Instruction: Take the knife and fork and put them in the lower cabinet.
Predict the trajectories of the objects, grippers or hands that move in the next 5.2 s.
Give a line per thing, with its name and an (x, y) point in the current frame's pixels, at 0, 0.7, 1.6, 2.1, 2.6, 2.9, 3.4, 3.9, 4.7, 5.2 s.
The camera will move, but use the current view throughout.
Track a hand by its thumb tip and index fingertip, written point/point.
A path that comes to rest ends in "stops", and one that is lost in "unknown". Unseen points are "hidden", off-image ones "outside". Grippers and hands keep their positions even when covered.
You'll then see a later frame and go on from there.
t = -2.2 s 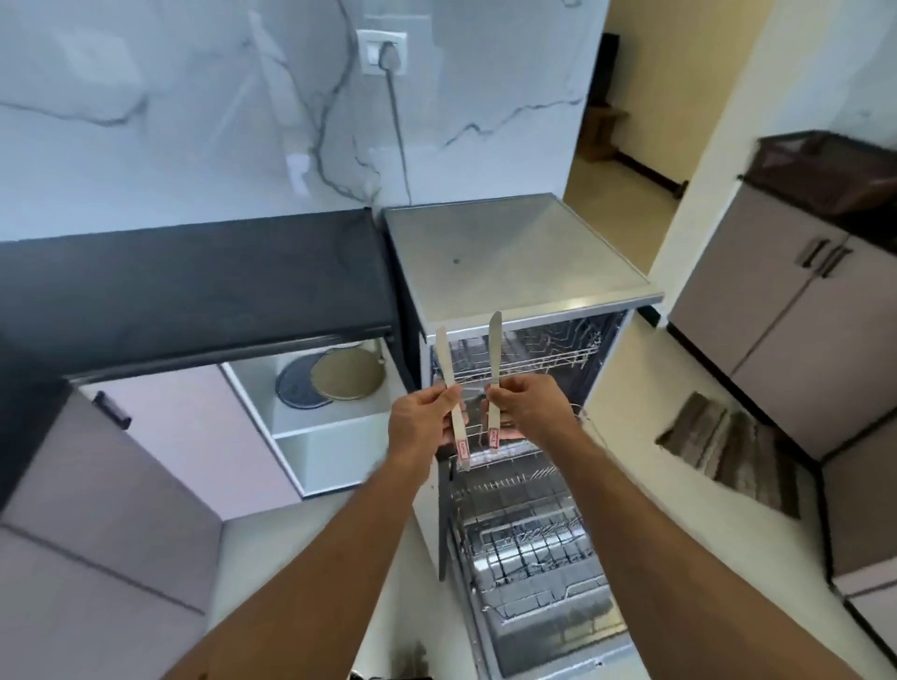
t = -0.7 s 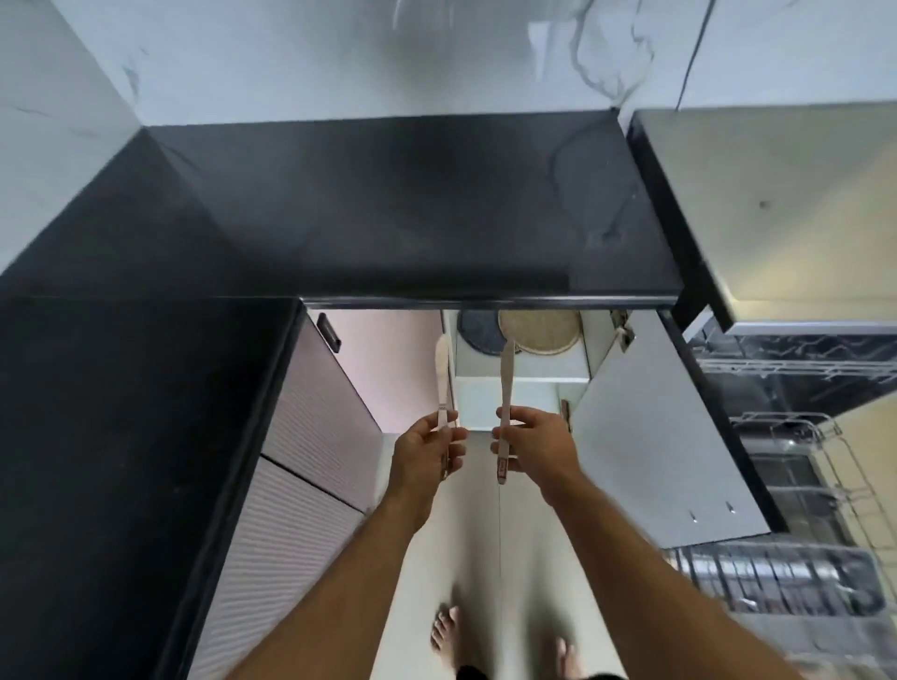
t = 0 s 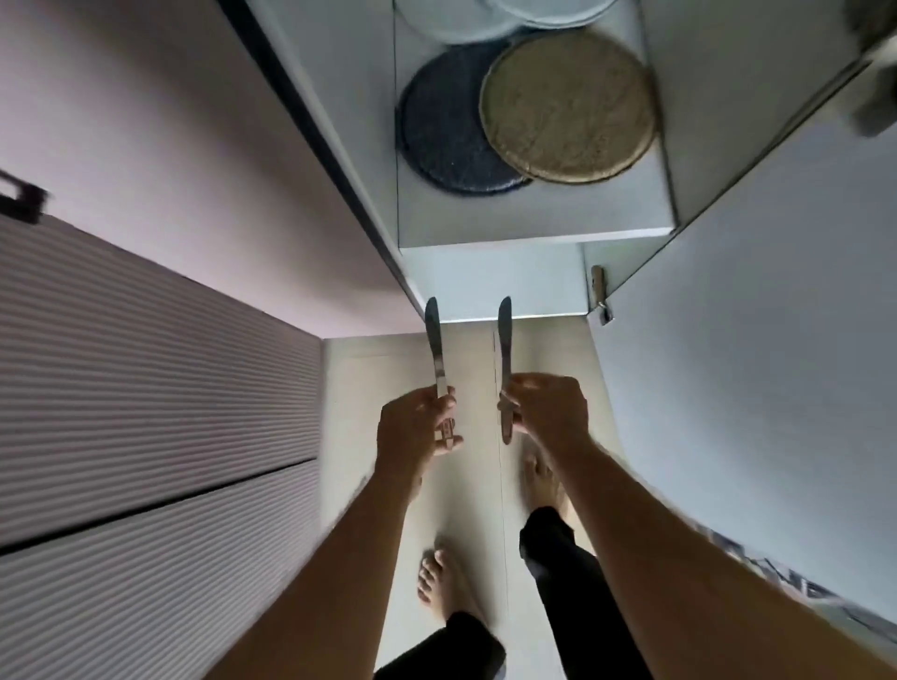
table knife with red label: (440, 372) (459, 265) (459, 261) (449, 260) (443, 259) (443, 260) (441, 260) (441, 239) stops
table knife with red label: (506, 370) (478, 264) (474, 261) (468, 259) (463, 260) (458, 258) (456, 258) (453, 231) stops
green plate: hidden hidden (466, 192) (466, 192) (466, 192) (466, 192) (466, 192) (466, 192) (481, 168) (482, 172)
left hand: (455, 404)/(453, 399) (470, 273)/(475, 278) (462, 264)/(463, 264) (454, 269)/(457, 262) (460, 274)/(457, 273) (460, 276)/(458, 273) (455, 273)/(452, 267) (460, 265)/(454, 252) (468, 250)/(453, 230) (461, 268)/(447, 250)
right hand: (505, 390)/(500, 390) (474, 276)/(473, 275) (479, 268)/(483, 268) (466, 268)/(474, 275) (469, 269)/(472, 278) (469, 268)/(467, 268) (468, 269)/(464, 268) (470, 239)/(473, 223) (474, 201)/(478, 169) (455, 250)/(457, 227)

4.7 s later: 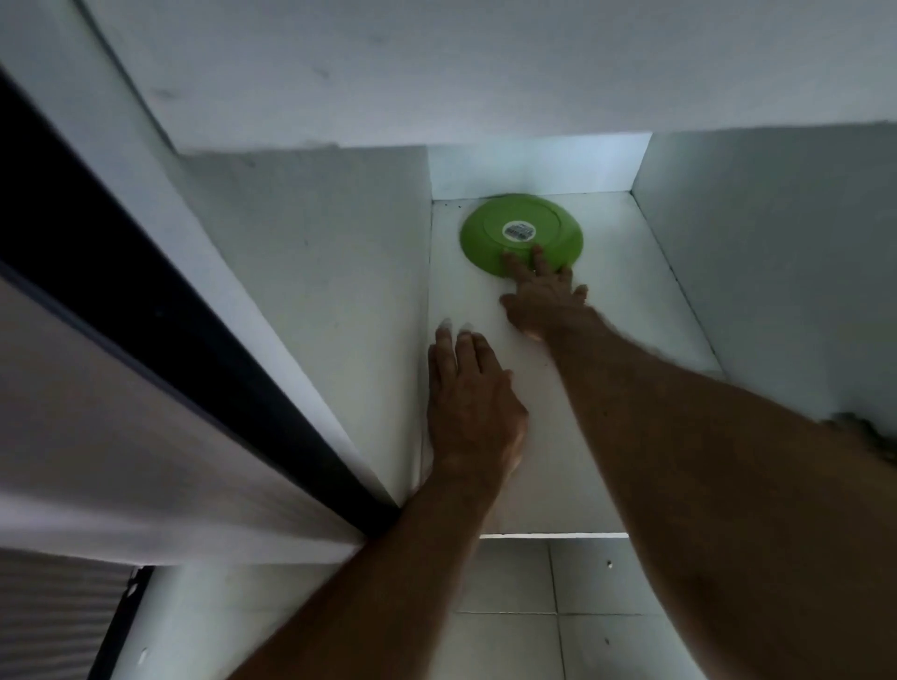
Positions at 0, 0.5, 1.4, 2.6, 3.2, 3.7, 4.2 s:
left hand: (499, 371)/(469, 334) (487, 405)/(456, 370) (474, 402)/(462, 341) unknown
right hand: (505, 297)/(511, 250) (471, 375)/(475, 335) (502, 329)/(500, 303) unknown

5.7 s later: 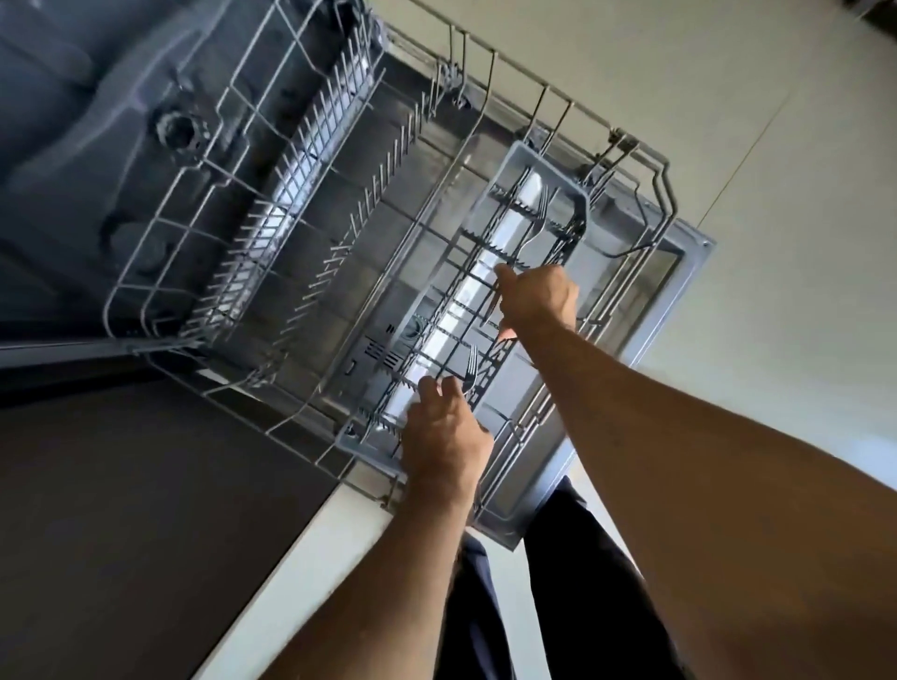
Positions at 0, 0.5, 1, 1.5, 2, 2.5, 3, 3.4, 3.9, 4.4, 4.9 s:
metal fork: (468, 379) (462, 388) (105, 304) hidden hidden hidden hidden hidden outside outside (21, 504)
metal fork: (521, 250) (533, 263) (552, 73) hidden hidden hidden hidden hidden outside outside (31, 455)
left hand: (468, 422)/(451, 380) (451, 424)/(457, 386) (145, 291)/(209, 308) unknown
right hand: (494, 259)/(506, 294) (516, 291)/(502, 300) (591, 79)/(480, 236) unknown

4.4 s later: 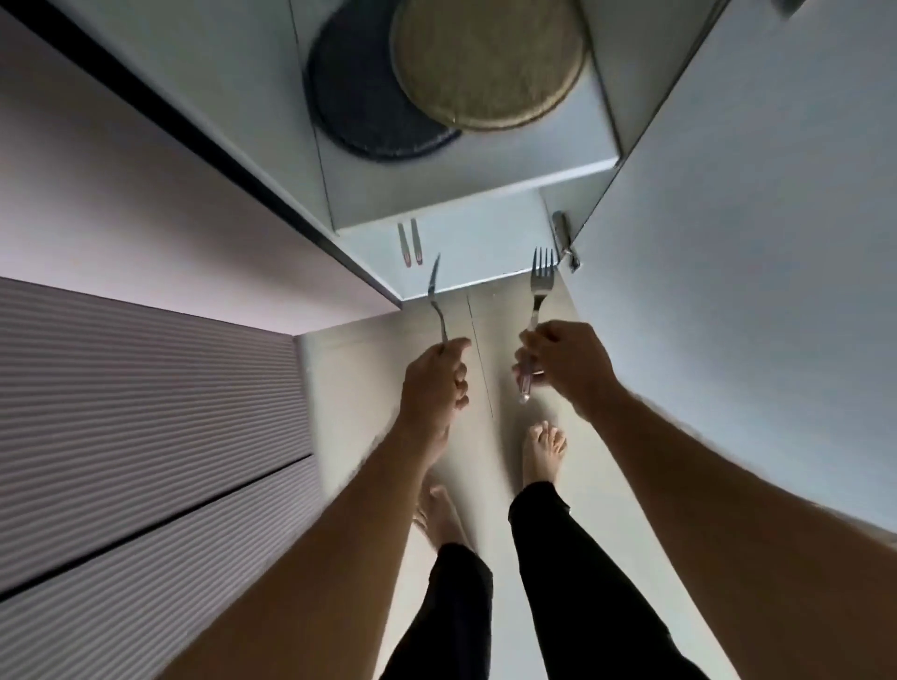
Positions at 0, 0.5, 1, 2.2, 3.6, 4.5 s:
metal fork: (443, 329) (464, 260) (477, 201) (490, 204) (503, 206) (505, 206)
metal fork: (534, 322) (515, 241) (508, 195) (517, 204) (528, 196) (526, 187)
left hand: (459, 351)/(473, 349) (470, 271)/(477, 277) (475, 219)/(472, 218) (493, 210)/(487, 200) (504, 229)/(498, 200) (498, 220)/(496, 194)
right hand: (528, 342)/(522, 353) (510, 252)/(508, 265) (518, 205)/(512, 202) (515, 209)/(522, 217) (533, 222)/(531, 218) (515, 222)/(520, 216)

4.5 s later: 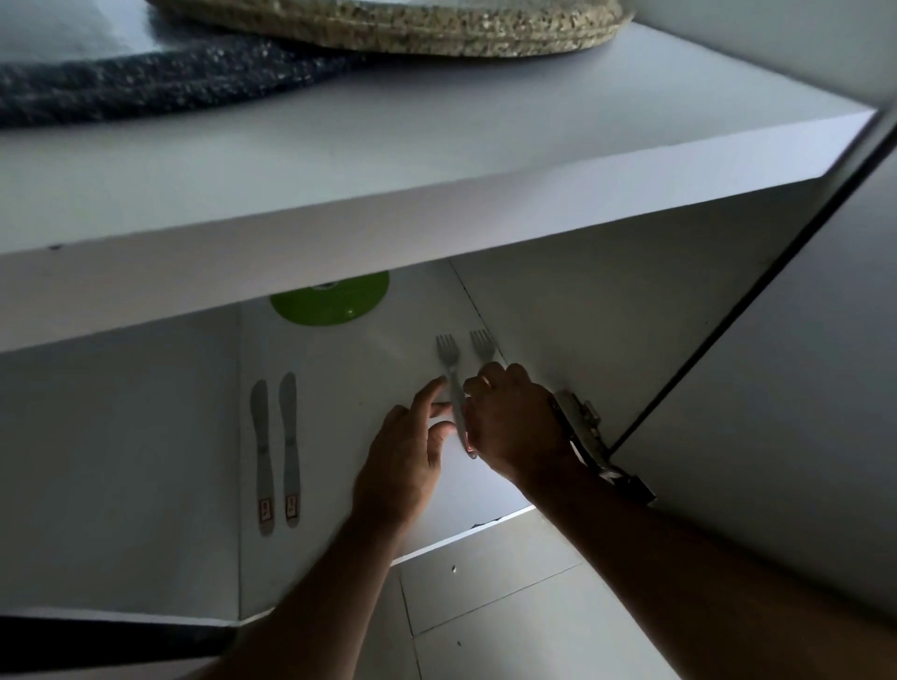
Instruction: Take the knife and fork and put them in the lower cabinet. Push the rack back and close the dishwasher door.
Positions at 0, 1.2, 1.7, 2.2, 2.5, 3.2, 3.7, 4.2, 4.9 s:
metal fork: (457, 395) hidden (518, 387) (518, 387) (518, 387) hidden hidden hidden hidden
metal fork: (489, 362) hidden (583, 370) (583, 370) (583, 370) hidden hidden hidden hidden
pink cabinet door: (792, 407) (792, 407) (792, 407) (801, 460) (730, 426) (466, 415) (490, 345) (447, 329) outside

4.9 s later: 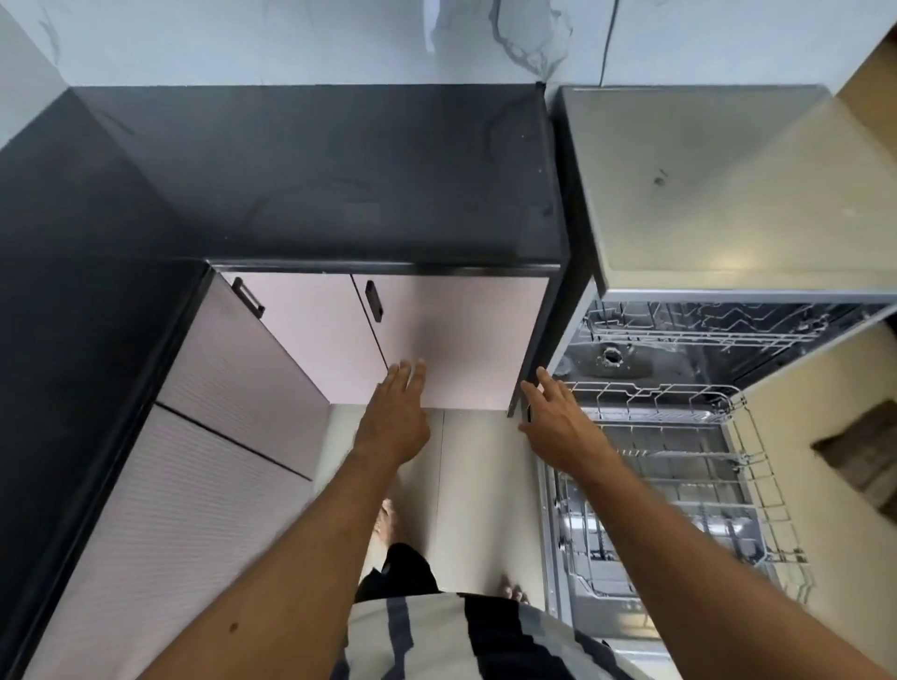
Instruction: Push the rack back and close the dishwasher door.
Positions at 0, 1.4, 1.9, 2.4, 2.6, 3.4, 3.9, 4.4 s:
lower wire dishwasher rack: (673, 491) (673, 491) (673, 491) (673, 491) (654, 482) (647, 404) (644, 374) (646, 357)
left hand: (418, 405)/(413, 357) (644, 641)/(650, 580) (721, 658)/(711, 607) (672, 604)/(672, 579) (670, 594)/(670, 556) (644, 492)/(642, 461) (624, 443)/(621, 408) (621, 424)/(617, 391)
right hand: (524, 425)/(527, 380) (796, 664)/(798, 598) (787, 662)/(777, 625) (705, 609)/(688, 586) (706, 613)/(692, 603) (672, 482)/(661, 480) (662, 405)/(655, 405) (658, 377)/(650, 374)

